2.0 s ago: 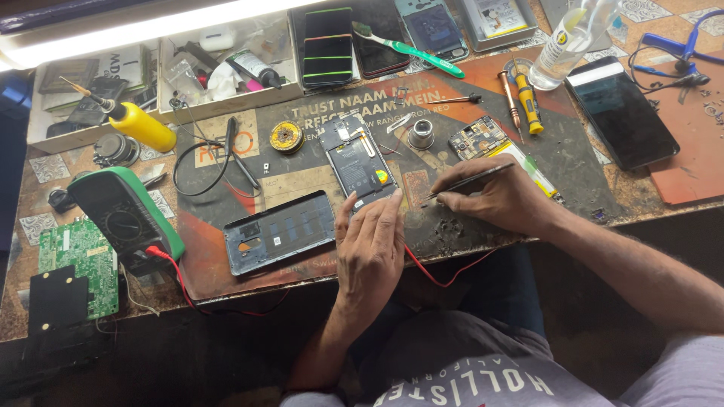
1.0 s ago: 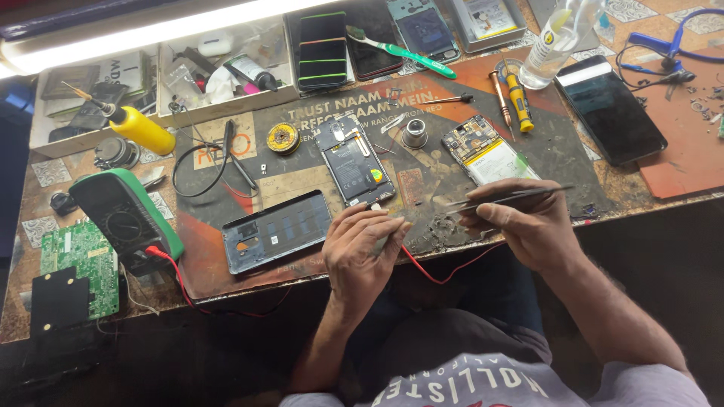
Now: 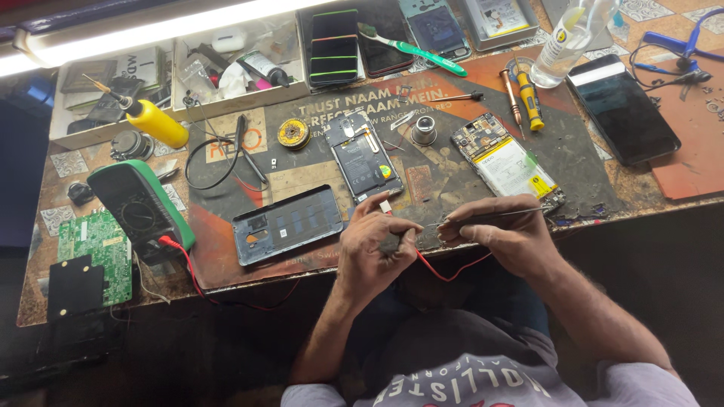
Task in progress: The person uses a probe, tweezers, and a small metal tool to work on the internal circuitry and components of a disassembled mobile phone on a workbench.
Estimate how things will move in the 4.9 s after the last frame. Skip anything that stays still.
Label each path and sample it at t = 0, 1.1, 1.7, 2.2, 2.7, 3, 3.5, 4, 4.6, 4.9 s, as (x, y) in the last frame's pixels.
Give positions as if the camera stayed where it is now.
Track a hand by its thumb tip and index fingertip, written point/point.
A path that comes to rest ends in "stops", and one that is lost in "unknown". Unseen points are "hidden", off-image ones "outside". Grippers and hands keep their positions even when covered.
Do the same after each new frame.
metal tweezers: (489, 216) (515, 211) (482, 206) (482, 206) (482, 208) (480, 205) stops
left hand: (413, 232)/(417, 229) (425, 237)/(416, 232) (423, 216)/(421, 199) (418, 222)/(421, 199) (412, 225)/(418, 201) stops
right hand: (470, 234)/(455, 217) (481, 220)/(475, 210) (451, 207)/(452, 192) stops

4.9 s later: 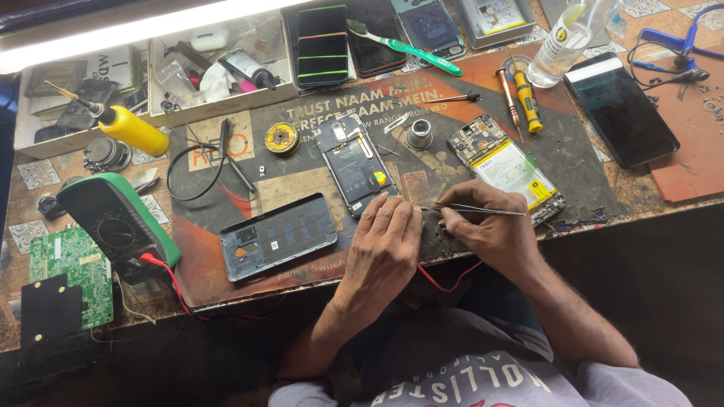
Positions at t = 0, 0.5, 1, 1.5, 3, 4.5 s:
metal tweezers: (477, 209) (473, 207) (471, 226) (477, 232) (477, 216) (475, 216)

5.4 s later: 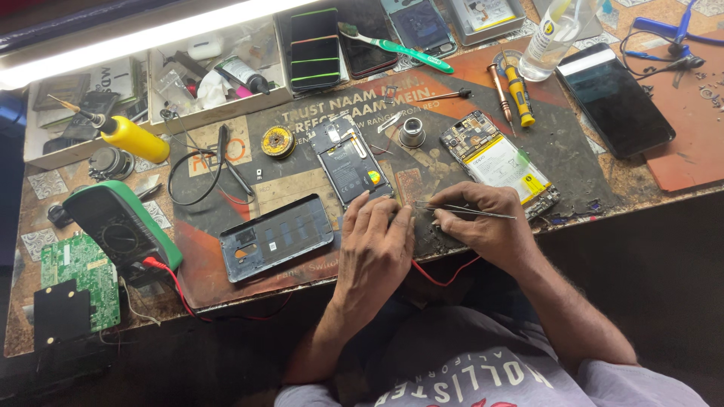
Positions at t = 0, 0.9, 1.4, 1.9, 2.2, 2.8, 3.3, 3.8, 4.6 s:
metal tweezers: (471, 211) (482, 215) (456, 218) (461, 231) (465, 239) (474, 254) (480, 263) (495, 202) (484, 203)
left hand: (411, 222)/(407, 205) (425, 227)/(407, 203) (420, 227)/(408, 206) (414, 224)/(402, 208) (409, 224)/(399, 208) (406, 225)/(395, 206) (405, 224)/(396, 205) (406, 222)/(396, 204) (424, 236)/(427, 214)
right hand: (440, 215)/(435, 202) (446, 211)/(444, 193) (429, 199)/(424, 185) (433, 215)/(421, 191) (437, 216)/(418, 186) (452, 222)/(431, 189) (467, 232)/(445, 195) (459, 201)/(455, 180) (449, 233)/(442, 219)

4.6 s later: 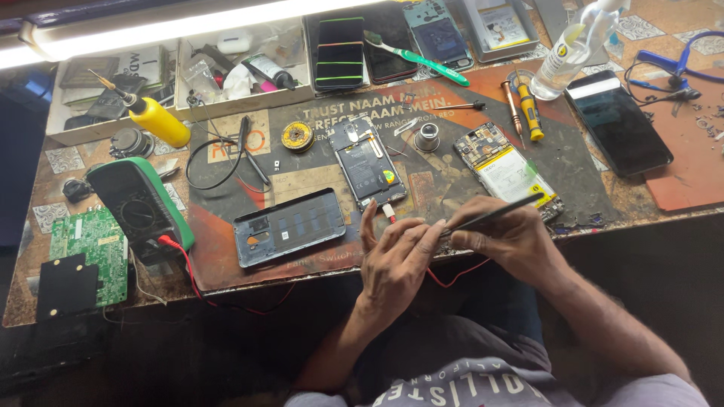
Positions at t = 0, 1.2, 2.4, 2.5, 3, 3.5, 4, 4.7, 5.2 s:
metal tweezers: (493, 213) (481, 175) (485, 177) (483, 177) (483, 178) (481, 181) (479, 182) (484, 185) (488, 191)
left hand: (434, 240)/(439, 219) (426, 232)/(416, 216) (427, 231)/(416, 216) (427, 230)/(416, 216) (427, 230)/(416, 214) (428, 229)/(417, 214) (428, 228)/(417, 214) (423, 226)/(416, 213) (429, 218)/(419, 189)
right hand: (458, 239)/(452, 225) (456, 198)/(451, 187) (456, 199)/(453, 187) (455, 198)/(451, 188) (453, 199)/(449, 188) (452, 200)/(447, 188) (452, 200)/(447, 189) (459, 206)/(452, 194) (455, 206)/(452, 194)

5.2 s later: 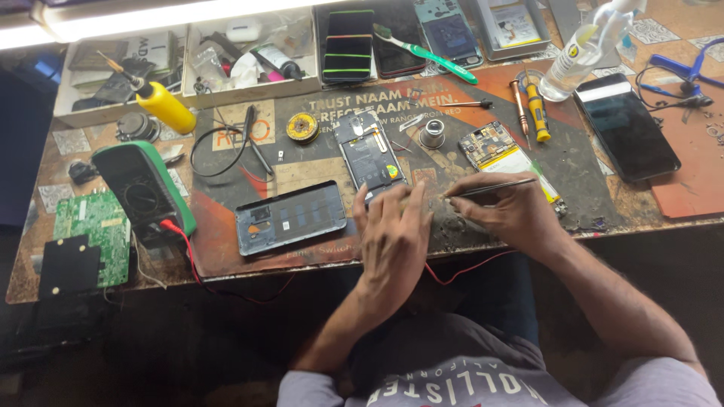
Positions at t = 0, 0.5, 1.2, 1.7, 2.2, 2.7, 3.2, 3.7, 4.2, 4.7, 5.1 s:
metal tweezers: (490, 188) (490, 187) (552, 224) (556, 224) (551, 221) (397, 180) (279, 148) (274, 159) (279, 164) stops
phone back cover: (291, 218) (291, 218) (291, 218) (291, 218) (291, 218) (291, 218) (291, 218) (297, 215) (296, 230) (284, 225) (275, 242)
left hand: (429, 211)/(421, 181) (436, 201)/(443, 189) (464, 190)/(447, 184) (437, 178)/(444, 161) (348, 259)/(325, 240) (258, 255)/(200, 226) (283, 252)/(240, 212) (288, 251)/(249, 208) (294, 264)/(253, 220) (265, 256)/(196, 205) (231, 259)/(195, 217)
right hand: (457, 201)/(454, 188) (462, 203)/(458, 191) (516, 217)/(523, 204) (518, 218)/(525, 203) (517, 217)/(511, 204) (357, 180)/(330, 166) (301, 160)/(275, 155) (302, 165)/(264, 161) (536, 312)/(532, 296) (467, 208)/(462, 188) (364, 165)/(396, 158)

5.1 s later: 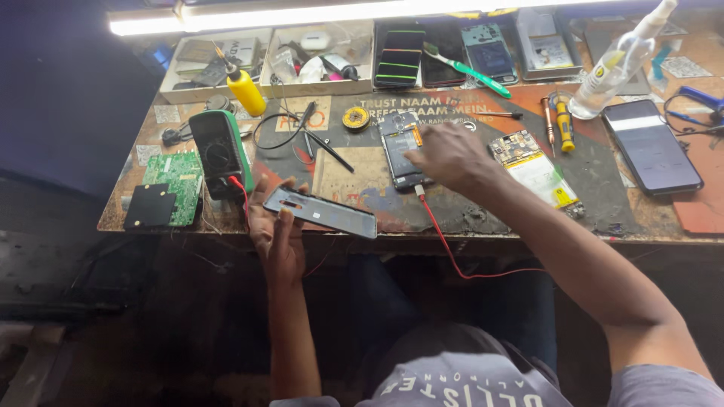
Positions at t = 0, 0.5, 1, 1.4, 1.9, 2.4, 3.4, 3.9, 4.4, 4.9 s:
phone back cover: (320, 213) (325, 217) (335, 220) (324, 232) (371, 257) (375, 296) (406, 320) (405, 312) (380, 282) (392, 283)
opened phone with black battery: (405, 149) (397, 148) (407, 149) (389, 143) (438, 213) (426, 282) (411, 314) (407, 311) (381, 281) (396, 282)
red charging cable: (464, 277) (464, 277) (464, 277) (455, 265) (486, 327) (482, 376) (465, 371) (455, 370) (451, 357) (447, 344)
left hand: (287, 210)/(264, 178) (289, 212)/(272, 184) (296, 213)/(281, 184) (278, 209)/(282, 181) (329, 215)/(351, 186) (351, 259)/(353, 223) (386, 293)/(371, 255) (393, 292)/(370, 247) (380, 282)/(368, 243) (386, 265)/(389, 236)
right hand: (403, 155)/(432, 153) (377, 166)/(418, 142) (391, 168)/(428, 144) (382, 153)/(406, 131) (451, 219)/(433, 198) (468, 281)/(425, 255) (424, 325)/(407, 289) (415, 341)/(400, 290) (403, 329)/(393, 282) (422, 296)/(411, 274)

